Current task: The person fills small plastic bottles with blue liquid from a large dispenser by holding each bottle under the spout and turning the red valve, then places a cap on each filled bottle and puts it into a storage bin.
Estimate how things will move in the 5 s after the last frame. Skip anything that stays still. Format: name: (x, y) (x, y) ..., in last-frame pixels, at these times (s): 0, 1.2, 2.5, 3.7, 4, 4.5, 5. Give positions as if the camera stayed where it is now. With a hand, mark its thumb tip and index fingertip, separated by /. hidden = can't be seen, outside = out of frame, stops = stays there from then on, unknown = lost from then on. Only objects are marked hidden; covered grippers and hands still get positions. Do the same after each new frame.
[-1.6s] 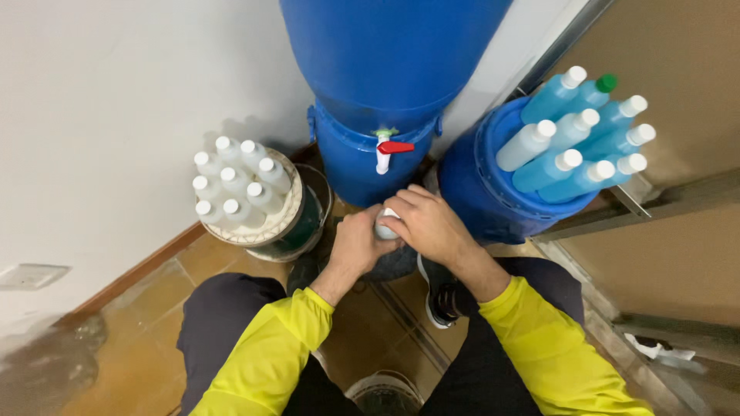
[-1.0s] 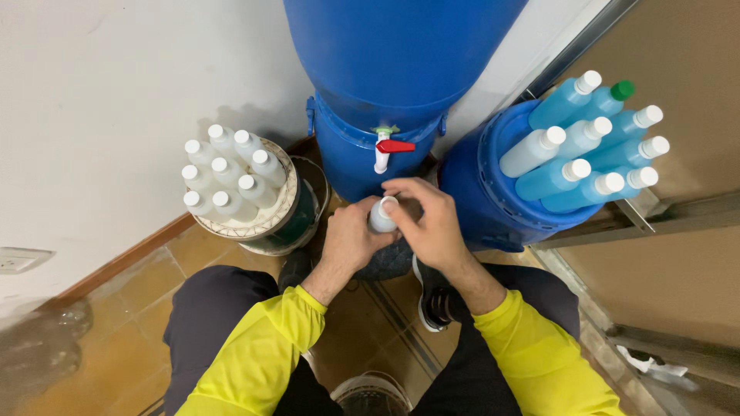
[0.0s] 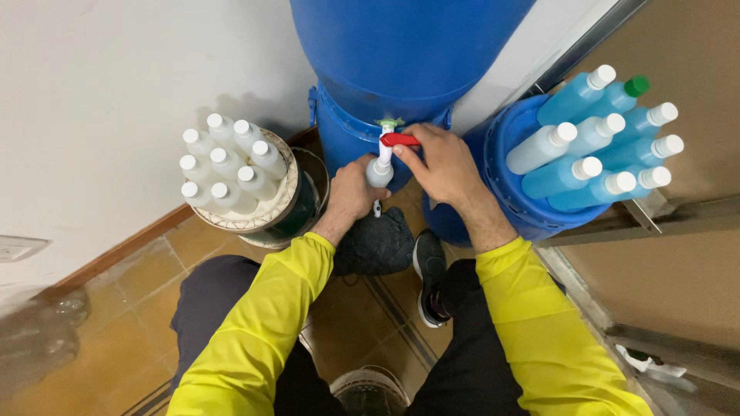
right hand: (397, 144)/(402, 131) (400, 230)/(401, 229) (387, 274)/(398, 272) (391, 275)/(386, 258) (388, 274)/(385, 258) stops

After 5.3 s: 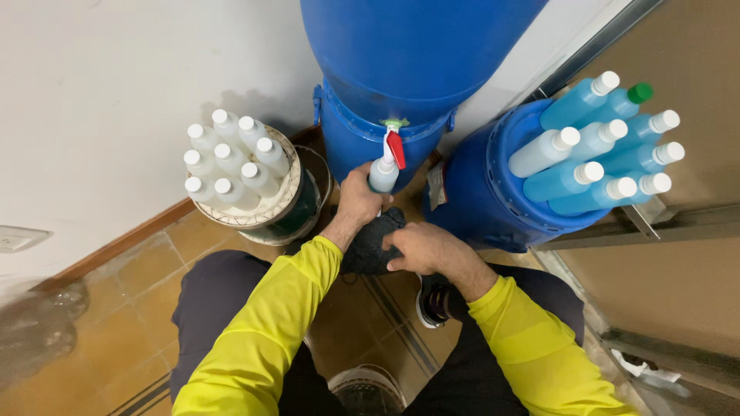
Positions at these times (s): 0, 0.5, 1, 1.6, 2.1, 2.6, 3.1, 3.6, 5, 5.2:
small translucent plastic bottle: (383, 177) (381, 178) (380, 175) (381, 176) (380, 176) (381, 176) (382, 176) (382, 177) (381, 229) (383, 225)
white screw cap: hidden hidden hidden hidden hidden hidden (434, 166) hidden (390, 226) (395, 219)
left hand: (394, 196)/(382, 165) (391, 196)/(378, 163) (389, 196)/(379, 162) (390, 195)/(381, 161) (390, 196)/(382, 163) (390, 195)/(382, 162) (389, 194)/(383, 161) (388, 194)/(384, 160) (398, 247)/(396, 205) (398, 247)/(399, 205)
right hand: (385, 266)/(386, 251) (406, 211)/(414, 177) (408, 225)/(418, 212) (393, 238)/(393, 223) (393, 170)/(406, 146) (392, 169)/(405, 144) (402, 162)/(407, 140) (413, 142)/(400, 129) (394, 227)/(374, 214) (395, 220)/(387, 205)

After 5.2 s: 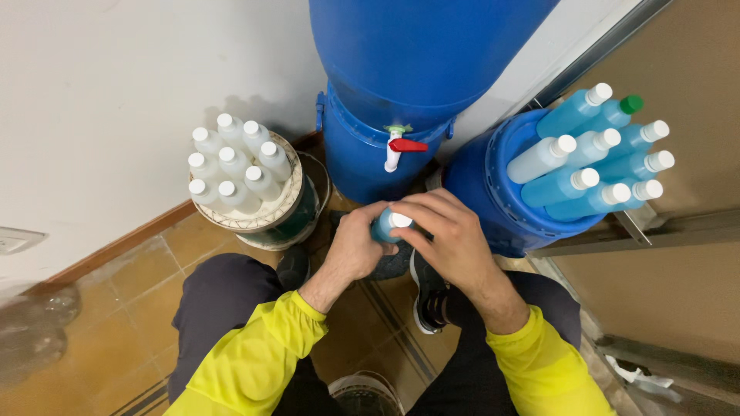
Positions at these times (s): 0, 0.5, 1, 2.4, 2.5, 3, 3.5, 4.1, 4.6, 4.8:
small translucent plastic bottle: (386, 226) (390, 222) (391, 226) (525, 122) (545, 105) (536, 129) stops
small translucent plastic bottle: (536, 162) (536, 162) (536, 162) (536, 162) (536, 162) (536, 162) (523, 161) (382, 220) (388, 211) (386, 221)
white screw cap: (400, 220) (399, 213) (405, 223) (568, 97) (586, 78) (562, 109) (569, 104) stops
white screw cap: (565, 144) (565, 144) (565, 144) (565, 144) (565, 144) (565, 144) (493, 172) (394, 210) (401, 197) (402, 211)
left hand: (400, 249)/(401, 208) (396, 245)/(399, 205) (395, 247)/(400, 207) (404, 253)/(409, 228) (400, 254)/(407, 228) (394, 256)/(401, 237) (399, 255)/(402, 234) (397, 234)/(388, 208) (405, 227)/(394, 199) (397, 231)/(388, 213)
right hand: (400, 220)/(392, 205) (400, 224)/(433, 240) (427, 203)/(413, 205) (543, 99)/(559, 88) (562, 77)/(580, 72) (555, 112)/(566, 102) (522, 153)/(549, 148) (391, 216)/(376, 209) (423, 189)/(398, 181) (382, 215)/(371, 193)

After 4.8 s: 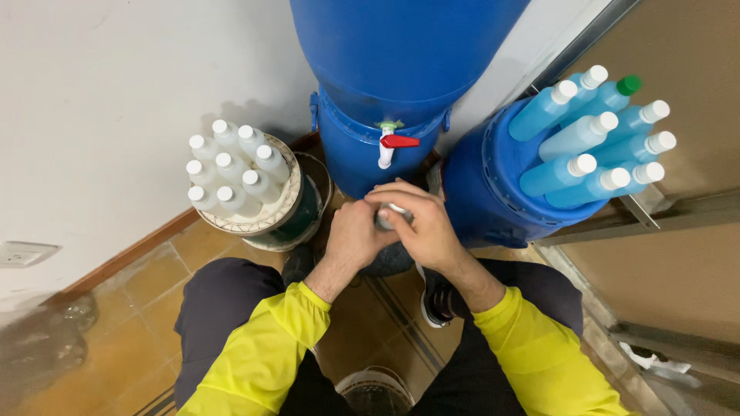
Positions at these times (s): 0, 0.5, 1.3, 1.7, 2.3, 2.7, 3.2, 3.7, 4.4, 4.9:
small translucent plastic bottle: (385, 218) (375, 186) (376, 175) stops
white screw cap: (395, 209) hidden hidden hidden hidden hidden (387, 249) (386, 252) (391, 246) (398, 241)
left hand: (397, 228)/(388, 210) (388, 206)/(371, 180) (386, 192)/(376, 171) (394, 193)/(378, 167) stops
right hand: (378, 214)/(366, 193) (408, 148)/(408, 127) (382, 160)/(405, 180) (391, 225)/(404, 231) (358, 291)/(381, 280) (373, 258)/(354, 255) (367, 251)/(361, 249) (359, 256)/(378, 262) (380, 243)/(368, 246) (371, 238)/(369, 237)

